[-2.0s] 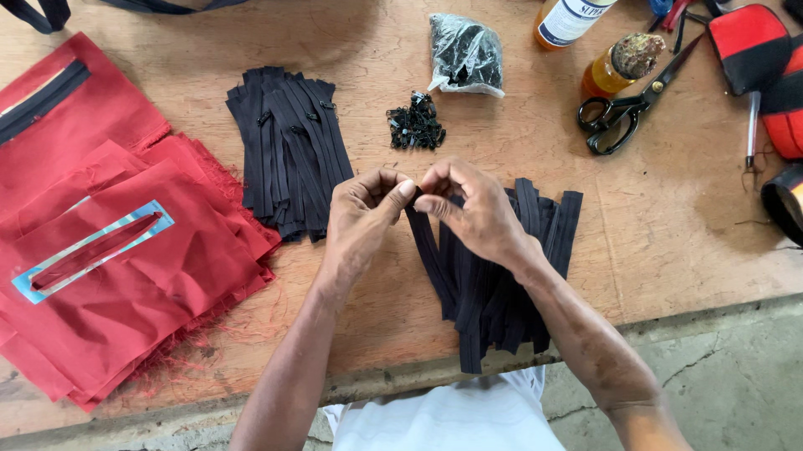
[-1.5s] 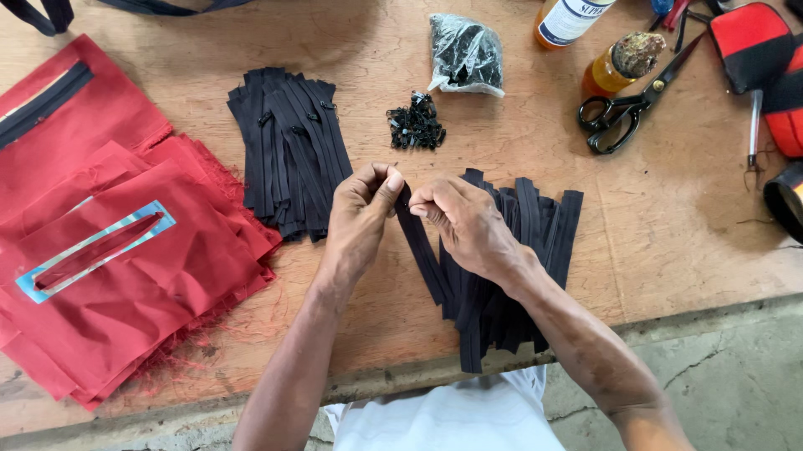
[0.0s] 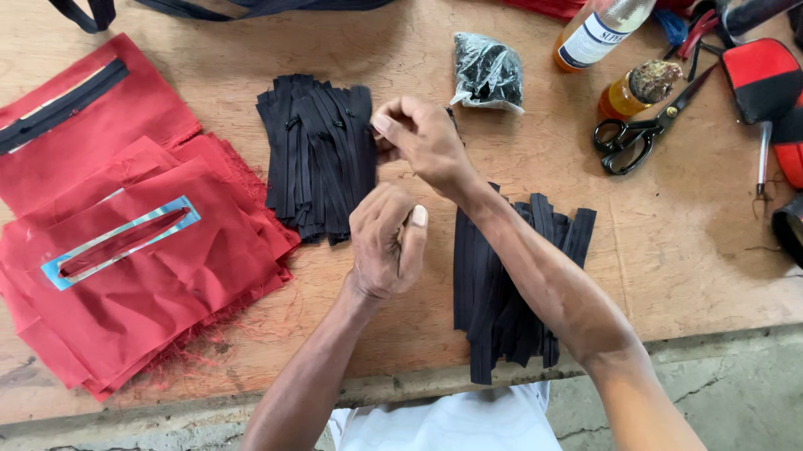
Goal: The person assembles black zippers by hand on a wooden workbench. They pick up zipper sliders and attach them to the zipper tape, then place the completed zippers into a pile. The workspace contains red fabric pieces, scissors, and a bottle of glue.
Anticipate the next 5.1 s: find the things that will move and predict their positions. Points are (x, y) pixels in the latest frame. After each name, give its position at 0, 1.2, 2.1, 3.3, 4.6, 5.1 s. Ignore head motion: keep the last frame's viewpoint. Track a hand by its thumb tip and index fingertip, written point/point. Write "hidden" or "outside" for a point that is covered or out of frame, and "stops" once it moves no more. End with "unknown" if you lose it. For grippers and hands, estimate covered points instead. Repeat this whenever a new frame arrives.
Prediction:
black zipper tape: hidden (442, 249) (443, 261) (433, 243) (425, 254) (428, 251)
left hand: (415, 207)/(410, 218) (444, 205)/(446, 196) (437, 208)/(437, 216) (429, 190)/(426, 176) (439, 200)/(423, 179) (438, 198)/(429, 175)
right hand: (380, 118)/(374, 124) (465, 182)/(454, 176) (447, 213)/(450, 208) (468, 172)/(467, 169) (450, 192)/(448, 181) (451, 193)/(450, 173)

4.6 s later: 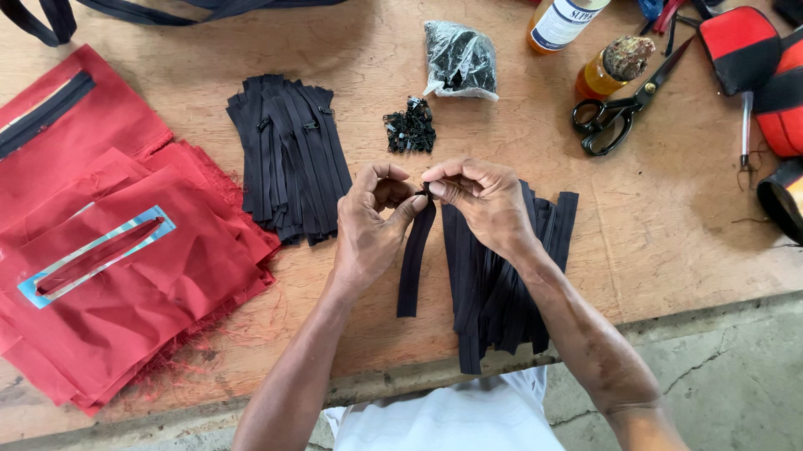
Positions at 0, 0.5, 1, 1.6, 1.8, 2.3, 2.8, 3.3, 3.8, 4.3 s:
left hand: (424, 199)/(406, 178) (422, 197)/(411, 174) (416, 195)/(416, 177) (423, 203)/(428, 186) stops
right hand: (435, 189)/(432, 179) (436, 191)/(433, 170) (439, 197)/(432, 195) (438, 202)/(438, 208) (438, 201)/(441, 206) (438, 200)/(439, 206) (438, 200)/(442, 205) (437, 197)/(440, 203) (436, 195)/(438, 202) (430, 199)/(429, 199)

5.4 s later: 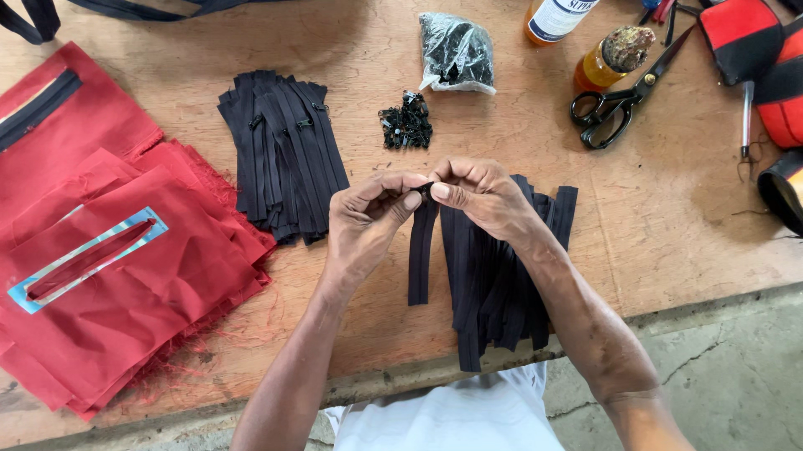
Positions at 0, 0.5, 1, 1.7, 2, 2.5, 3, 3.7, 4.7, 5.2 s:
left hand: (418, 200)/(422, 180) (418, 199)/(421, 179) (416, 197)/(419, 180) (418, 198)/(399, 162) (417, 195)/(398, 159) (414, 198)/(417, 177) (414, 196)/(416, 173) (414, 199)/(418, 180) (414, 198)/(406, 167) (403, 182)/(405, 191)
right hand: (439, 190)/(429, 191) (437, 191)/(429, 193) (431, 190)/(428, 191) (428, 192)/(428, 187) (428, 191)/(429, 185) (434, 191)/(430, 193) (435, 190)/(430, 192) (431, 193)/(428, 194) (428, 195)/(431, 189) (409, 214)/(404, 193)

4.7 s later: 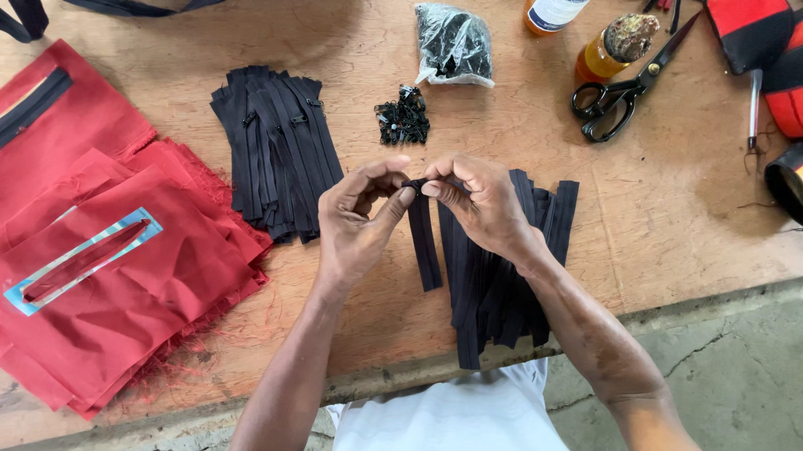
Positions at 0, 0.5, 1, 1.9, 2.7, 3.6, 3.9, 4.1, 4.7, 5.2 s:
black zipper tape: (423, 237) (418, 252) (416, 233) (413, 244) (412, 244) (409, 253) (409, 248) (408, 249) (413, 249) (417, 249)
left hand: (411, 195)/(403, 163) (400, 178)/(402, 187) (355, 157)/(398, 177) (417, 207)/(417, 179) (406, 195)/(404, 173) (407, 203)/(410, 186) stops
right hand: (425, 191)/(428, 185) (405, 210)/(400, 190) (413, 191)/(420, 190) (424, 178)/(431, 174) (418, 199)/(419, 195) (426, 205)/(423, 201) (431, 198)/(426, 195) stops

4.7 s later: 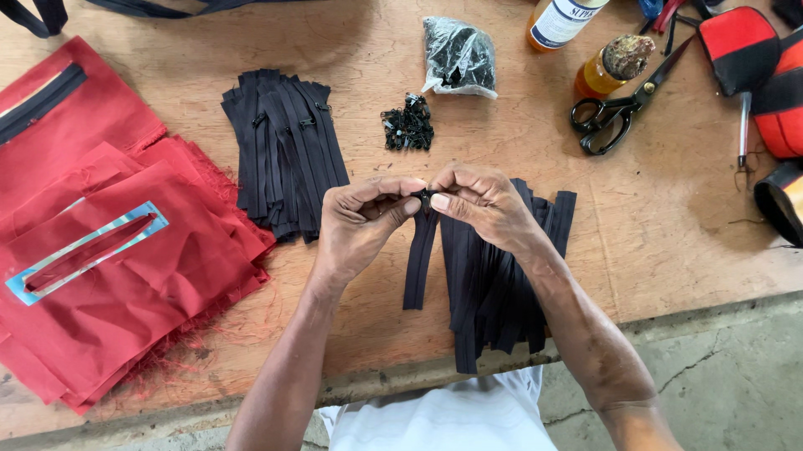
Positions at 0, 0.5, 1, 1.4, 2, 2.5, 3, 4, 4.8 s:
black zipper tape: (418, 251) (422, 250) (422, 250) (427, 250) (417, 247) (411, 232) (409, 243) (302, 148) (292, 152)
black zipper slider: (425, 198) (425, 198) (424, 198) (419, 209) (417, 200) (414, 191) (374, 162) (304, 112) (291, 112)
left hand: (415, 208)/(417, 185) (416, 207)/(419, 186) (417, 205)/(418, 187) (414, 196)/(416, 190) (395, 179)/(398, 185) (356, 156)/(398, 175) (405, 186)/(407, 181) (282, 85)/(280, 70) (494, 298)/(499, 234)
right hand: (438, 202)/(434, 200) (437, 203)/(432, 200) (431, 203)/(428, 199) (422, 207)/(426, 198) (415, 212)/(415, 205) (416, 190)/(423, 185) (411, 202)/(416, 198) (508, 198)/(503, 188) (515, 233)/(539, 204)

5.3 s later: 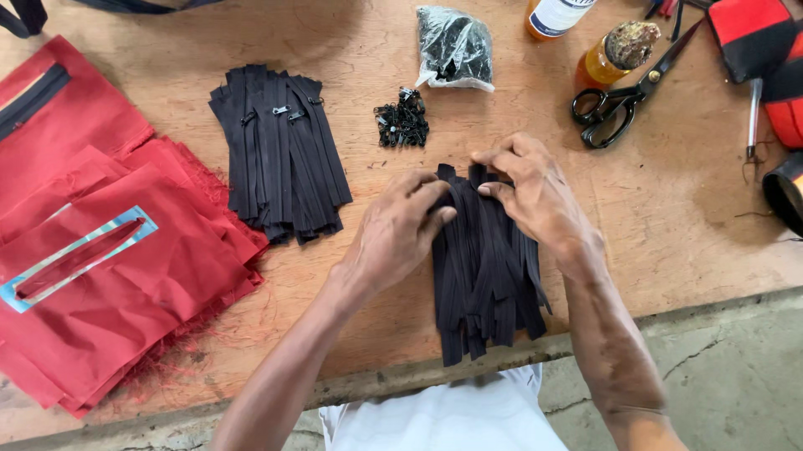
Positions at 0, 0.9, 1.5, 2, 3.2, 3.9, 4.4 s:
black zipper tape: hidden (469, 249) (450, 254) (415, 230) (415, 226) (417, 236) (418, 237)
left hand: (456, 212)/(449, 185) (425, 196)/(425, 195) (415, 185)/(420, 187) (389, 169)/(395, 158) (392, 166)/(393, 153) (403, 175)/(383, 146) (404, 177)/(381, 159)
right hand: (481, 188)/(475, 155) (434, 194)/(434, 164) (429, 193)/(437, 169) (428, 150)/(430, 142) (425, 180)/(419, 179) (418, 167)/(413, 162) (415, 166)/(411, 154)

